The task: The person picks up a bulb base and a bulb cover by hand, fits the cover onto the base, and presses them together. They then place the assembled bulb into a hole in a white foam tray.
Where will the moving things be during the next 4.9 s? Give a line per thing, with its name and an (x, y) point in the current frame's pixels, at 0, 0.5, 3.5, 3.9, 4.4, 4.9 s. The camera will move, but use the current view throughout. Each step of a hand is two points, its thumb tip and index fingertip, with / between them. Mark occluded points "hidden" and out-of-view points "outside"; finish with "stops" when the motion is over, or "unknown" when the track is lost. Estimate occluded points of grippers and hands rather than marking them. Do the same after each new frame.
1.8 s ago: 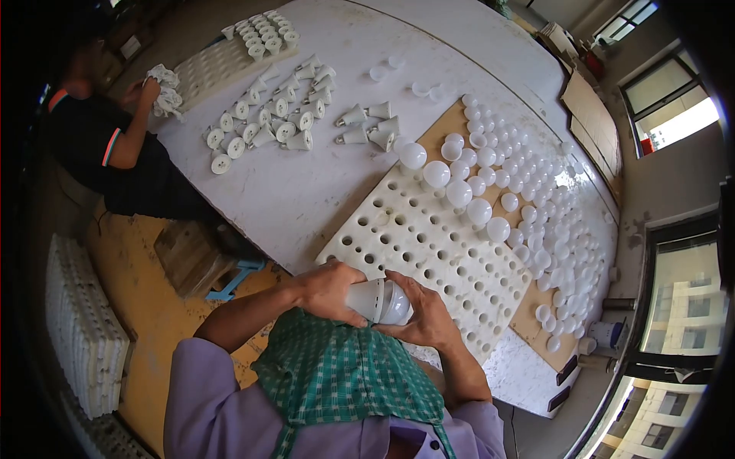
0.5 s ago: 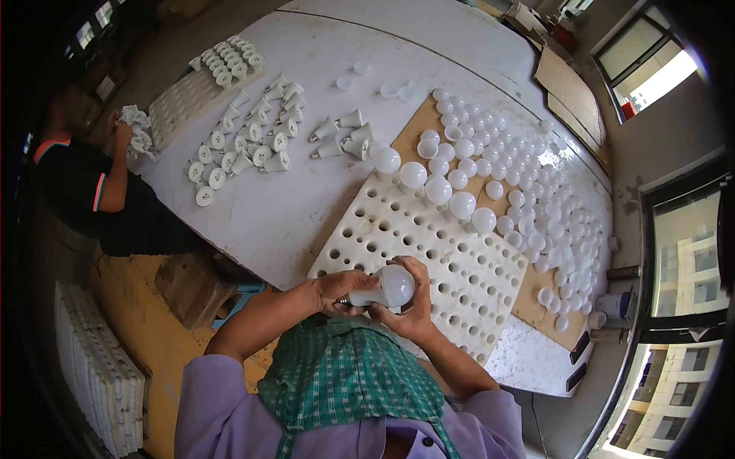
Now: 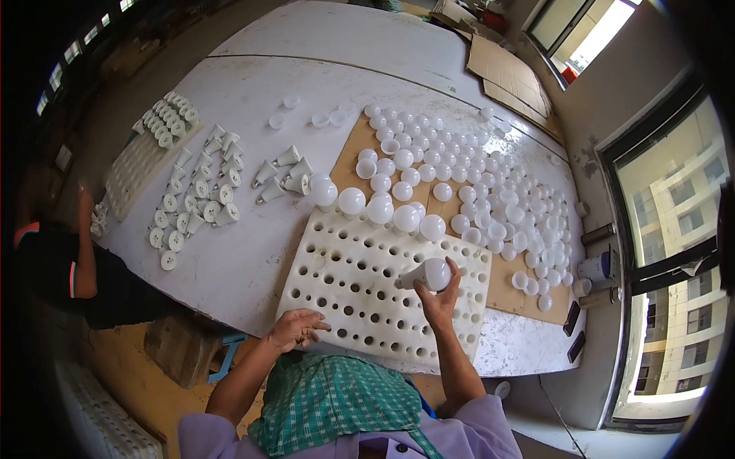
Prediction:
white LED bulb: (428, 274) (456, 235) stops
white bulb base: hidden hidden hidden (296, 344) (323, 338) (323, 345)
left hand: (318, 316)/(324, 321) (297, 314)/(299, 317) unknown
right hand: (415, 284)/(446, 260) (472, 232)/(485, 221) unknown

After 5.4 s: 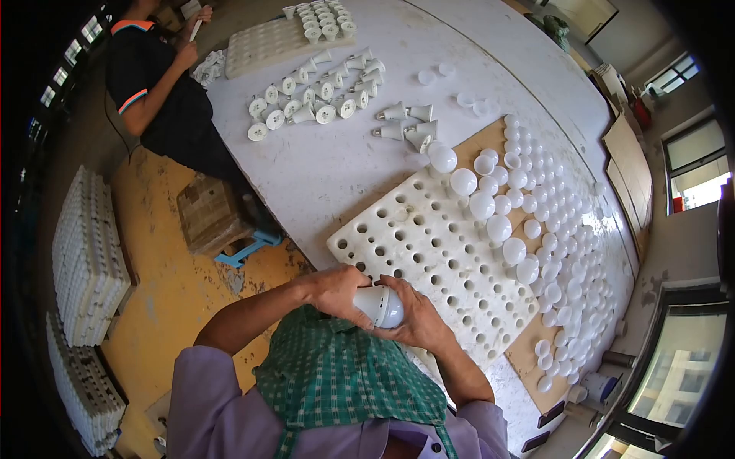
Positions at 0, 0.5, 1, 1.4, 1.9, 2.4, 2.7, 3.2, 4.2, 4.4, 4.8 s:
white bulb base: (367, 304) (380, 309) (391, 327) (402, 320) (503, 317) hidden hidden hidden hidden hidden hidden
frosted dome bulb cover: (392, 308) (398, 321) (404, 335) (430, 318) (516, 319) (539, 291) stops
white bulb base: (389, 131) (389, 131) (389, 131) (389, 131) (389, 131) (389, 131) (389, 131) (389, 131) (377, 138) (400, 191) (478, 317)
frosted dome bulb cover: hidden hidden hidden hidden hidden (568, 297) (557, 292) (529, 335) (510, 310) (520, 315) (528, 337)
left hand: (365, 330)/(365, 299) (390, 330)/(380, 312) (398, 338)/(372, 324) (429, 304)/(416, 332) (424, 298)/(423, 313) (402, 295)/(398, 299) (393, 283)/(392, 288) (365, 215)/(362, 214) (379, 153)/(375, 145) (406, 212)/(413, 199) (469, 343)/(482, 327)
right hand: (374, 330)/(385, 275) (380, 322)/(387, 298) (386, 333)/(396, 315) (406, 335)/(438, 298) (500, 320)/(531, 311) (550, 300)/(568, 293) (548, 294)/(569, 291) (520, 334)/(539, 332) (477, 319)/(517, 309) (498, 331)/(512, 300) (519, 350)/(510, 309)

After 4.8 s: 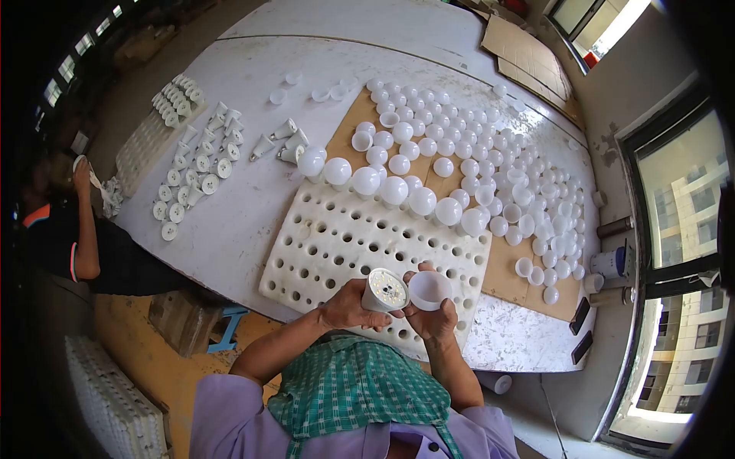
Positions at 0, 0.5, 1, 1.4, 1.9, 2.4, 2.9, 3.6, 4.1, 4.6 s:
white bulb base: (384, 291) (378, 300) (361, 320) (365, 337) (362, 315) (453, 265) hidden hidden hidden hidden
frosted dome bulb cover: (428, 290) (419, 301) (386, 322) (388, 344) (394, 309) (474, 264) (499, 230) stops
left hand: (389, 320)/(399, 298) (384, 327)/(388, 304) (364, 345)/(361, 319) (370, 361)/(363, 331) (380, 315)/(372, 324) (371, 295)/(373, 305) (341, 296)/(338, 289) (208, 205)/(144, 172) (143, 136)/(70, 90) (279, 269)/(252, 233)
right hand: (450, 301)/(423, 264) (411, 327)/(413, 275) (372, 345)/(371, 296) (366, 349)/(369, 325) (372, 330)/(389, 291) (454, 269)/(483, 251) (479, 236)/(508, 218) (241, 194)/(264, 99) (166, 107)/outside (298, 270)/(281, 222)

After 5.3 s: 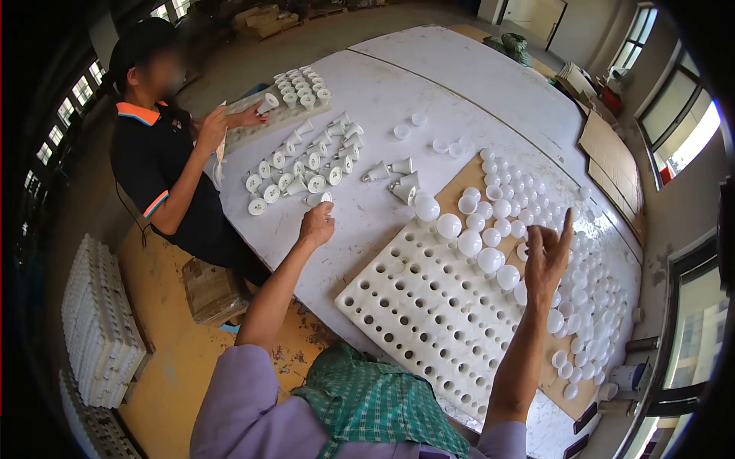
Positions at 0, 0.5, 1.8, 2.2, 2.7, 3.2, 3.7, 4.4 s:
white bulb base: (320, 200) (321, 203) (393, 315) (413, 287) (334, 254) (342, 262) (394, 306) (420, 332)
frosted dome bulb cover: hidden hidden (549, 356) (468, 308) (392, 262) (373, 272) (445, 316) (456, 333)
left hand: (334, 220)/(332, 205) (314, 211)/(318, 194) (403, 325)/(405, 305) (426, 302)/(425, 284) (346, 261)/(349, 242) (358, 278)/(358, 251) (407, 330)/(410, 303) (426, 361)/(429, 334)
right hand: (521, 238)/(555, 211) (486, 350)/(498, 336) (540, 358)/(553, 346) (472, 309)/(466, 299) (395, 257)/(397, 234) (349, 290)/(370, 250) (424, 332)/(455, 291) (446, 356)/(459, 309)

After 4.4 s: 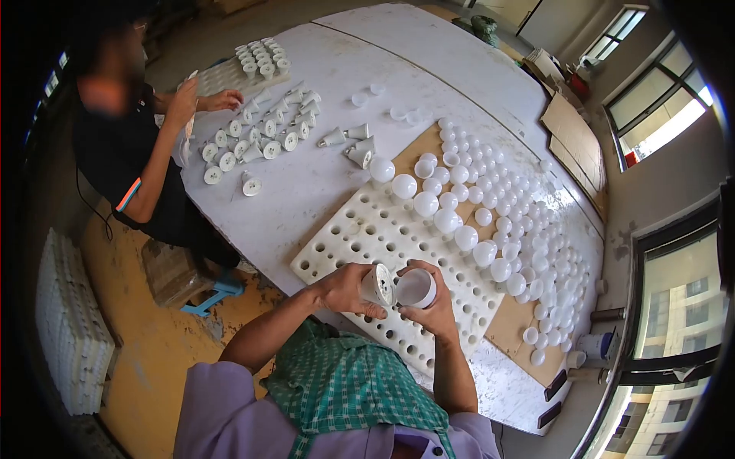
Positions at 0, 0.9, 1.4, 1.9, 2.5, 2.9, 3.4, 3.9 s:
white bulb base: (377, 286) (379, 331) (377, 299) (501, 301) hidden hidden hidden hidden
frosted dome bulb cover: (415, 288) (394, 344) (401, 294) (511, 303) (504, 303) stops
frosted dome bulb cover: (531, 335) (531, 335) (531, 335) (531, 335) (531, 335) (505, 316) (499, 311) (499, 311)
frosted dome bulb cover: (541, 341) (541, 341) (541, 341) (541, 341) (541, 341) (522, 304) (537, 310) (537, 310)
left hand: (385, 316)/(386, 289) (374, 365)/(368, 330) (387, 273)/(392, 308) (370, 286)/(367, 292) (359, 300)/(353, 299) (367, 303)/(359, 301) stops
right hand: (405, 310)/(416, 262) (369, 347)/(381, 321) (384, 307)/(411, 277) (498, 305)/(527, 299) (538, 342)/(557, 343) (511, 317)/(531, 306) (558, 293)/(568, 290) (526, 271)/(530, 258)

